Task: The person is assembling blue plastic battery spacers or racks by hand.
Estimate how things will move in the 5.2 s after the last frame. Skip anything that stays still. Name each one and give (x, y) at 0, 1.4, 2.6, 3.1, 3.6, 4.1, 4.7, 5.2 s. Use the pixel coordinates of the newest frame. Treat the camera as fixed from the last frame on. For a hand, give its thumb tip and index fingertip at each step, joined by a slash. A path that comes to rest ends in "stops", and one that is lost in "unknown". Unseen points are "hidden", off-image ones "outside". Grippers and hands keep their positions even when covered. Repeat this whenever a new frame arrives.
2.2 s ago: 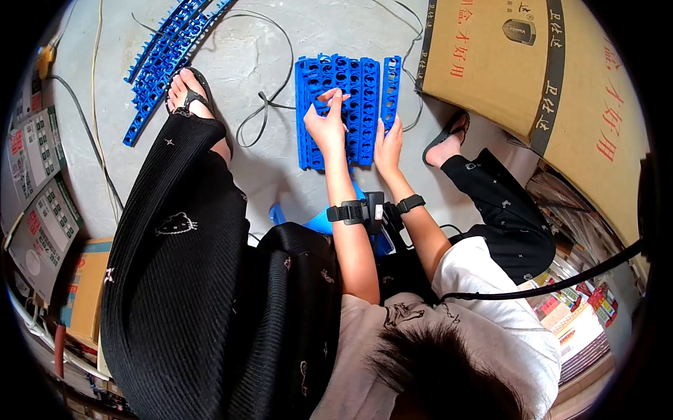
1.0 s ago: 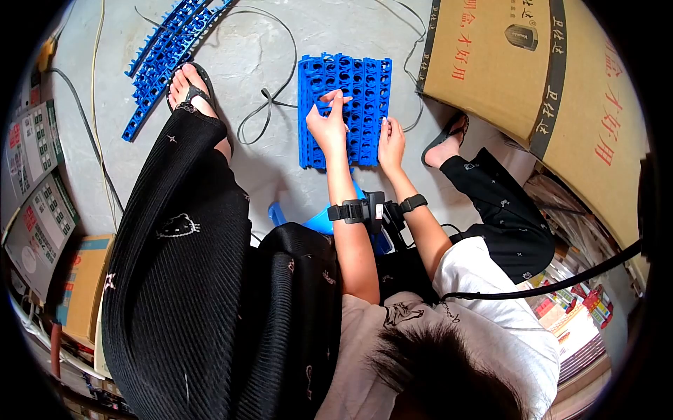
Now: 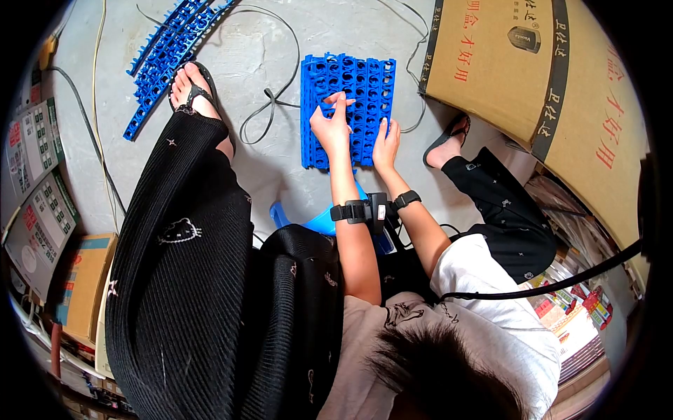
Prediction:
right hand: (385, 118)/(386, 117) (385, 119)/(386, 110) (388, 120)/(387, 105) (383, 120)/(385, 105) (382, 120)/(385, 105) (380, 121)/(383, 103) (381, 120)/(385, 108) (380, 122)/(384, 109)

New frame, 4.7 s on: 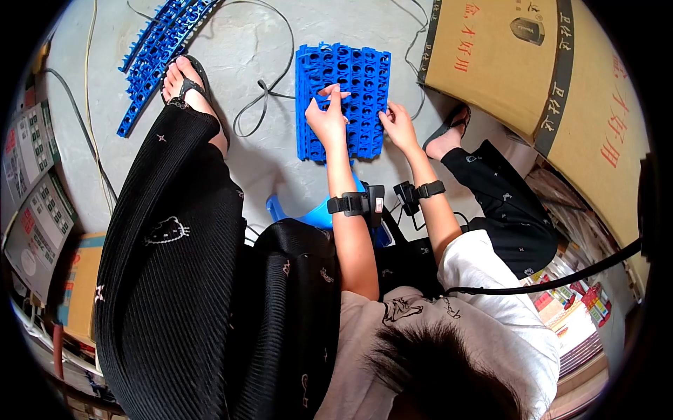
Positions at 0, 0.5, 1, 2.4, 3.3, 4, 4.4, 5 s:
blue notched plastic strip: (335, 101) (336, 102) (313, 107) (308, 112) (305, 117) (304, 115) stops
left hand: (337, 84)/(338, 85) (337, 84)/(338, 87) (320, 85)/(315, 83) (313, 91)/(308, 88) (321, 103)/(298, 104) (323, 101)/(302, 102) (322, 103)/(299, 105) (325, 94)/(296, 100)

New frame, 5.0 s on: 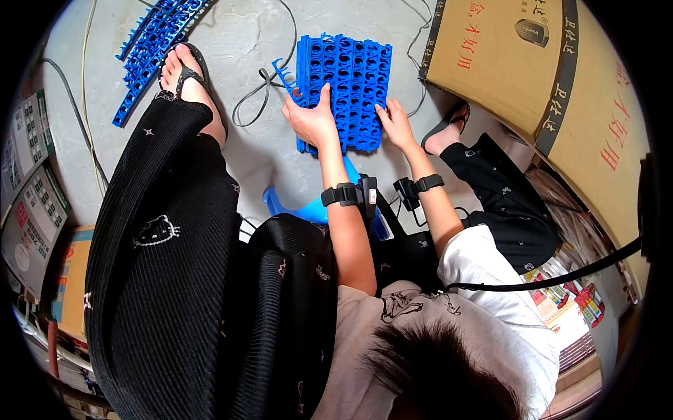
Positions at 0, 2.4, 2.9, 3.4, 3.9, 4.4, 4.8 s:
blue notched plastic strip: (301, 105) hidden (301, 84) (337, 90) (341, 96) (340, 90) (334, 90)
blue perforated plastic strip: hidden hidden (315, 30) (340, 86) (343, 92) (340, 87) (334, 87)

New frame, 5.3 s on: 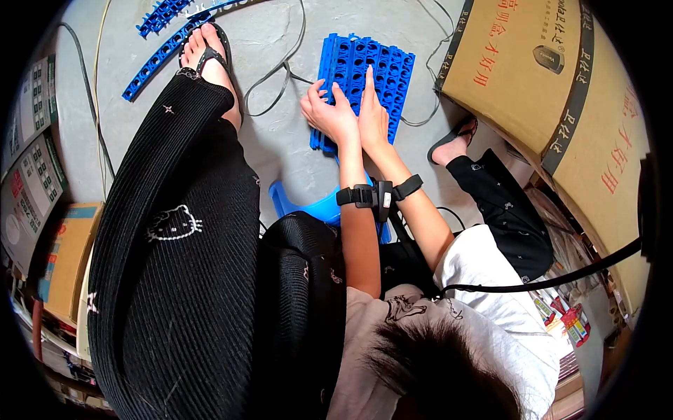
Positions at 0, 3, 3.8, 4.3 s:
blue notched plastic strip: (228, 3) hidden (327, 83) (327, 84)
blue perforated plastic strip: hidden hidden (476, 6) (525, 13)

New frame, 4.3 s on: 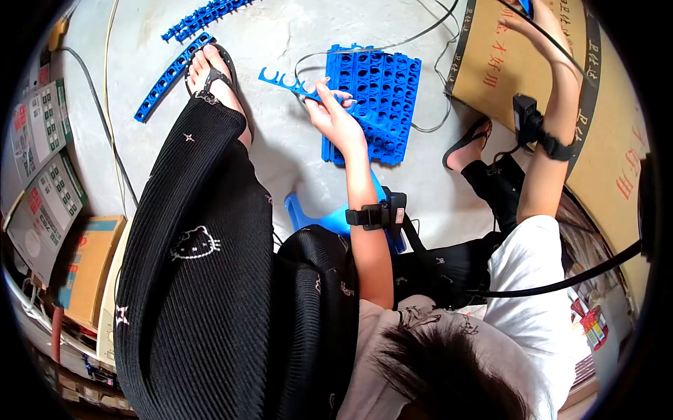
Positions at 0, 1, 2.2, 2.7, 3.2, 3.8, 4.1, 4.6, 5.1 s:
blue notched plastic strip: (329, 100) (355, 103) (381, 111) (377, 107) (374, 107) (359, 107) stops
blue perforated plastic strip: (525, 7) (355, 95) (382, 108) (376, 104) (374, 104) (359, 104) stops
blue perforated plastic strip: (169, 75) (169, 75) (169, 75) (169, 75) (169, 75) (169, 75) (169, 81) (137, 96) (408, 14)
left hand: (317, 81)/(327, 78) (343, 73)/(359, 71) (335, 80)/(391, 78) (323, 89)/(330, 86) (352, 91)/(351, 92) (320, 86)/(327, 89) (303, 91)/(307, 92) (294, 93)/(304, 94) (323, 87)/(324, 90)
right hand: (505, 8)/(524, 0) (364, 112)/(367, 96) (376, 109)/(390, 90) (371, 107)/(392, 77) (368, 102)/(388, 78) (241, 44)/(232, 28) (215, 109)/(199, 102) (204, 110)/(188, 101) (385, 33)/(402, 22)

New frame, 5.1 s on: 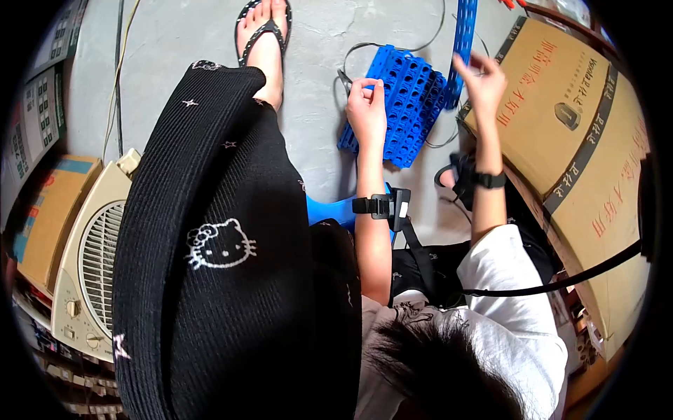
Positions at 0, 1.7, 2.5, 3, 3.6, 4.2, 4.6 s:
blue perforated plastic strip: (463, 44) hidden outside (395, 44) (418, 49) (406, 64) (415, 64)
blue notched plastic strip: hidden hidden outside (456, 96) (531, 224) (519, 226) (523, 210)
left hand: (380, 79)/(378, 82) (388, 81)/(383, 80) (400, 82)/(395, 82) (444, 86)/(463, 80) (536, 190)/(523, 162) (518, 193)/(504, 190) (525, 204)/(513, 193)
right hand: (453, 56)/(466, 52) outside (352, 12)/outside (453, 145)/(462, 120) (516, 223)/(499, 212) (513, 222)/(496, 217) (515, 212)/(497, 199)

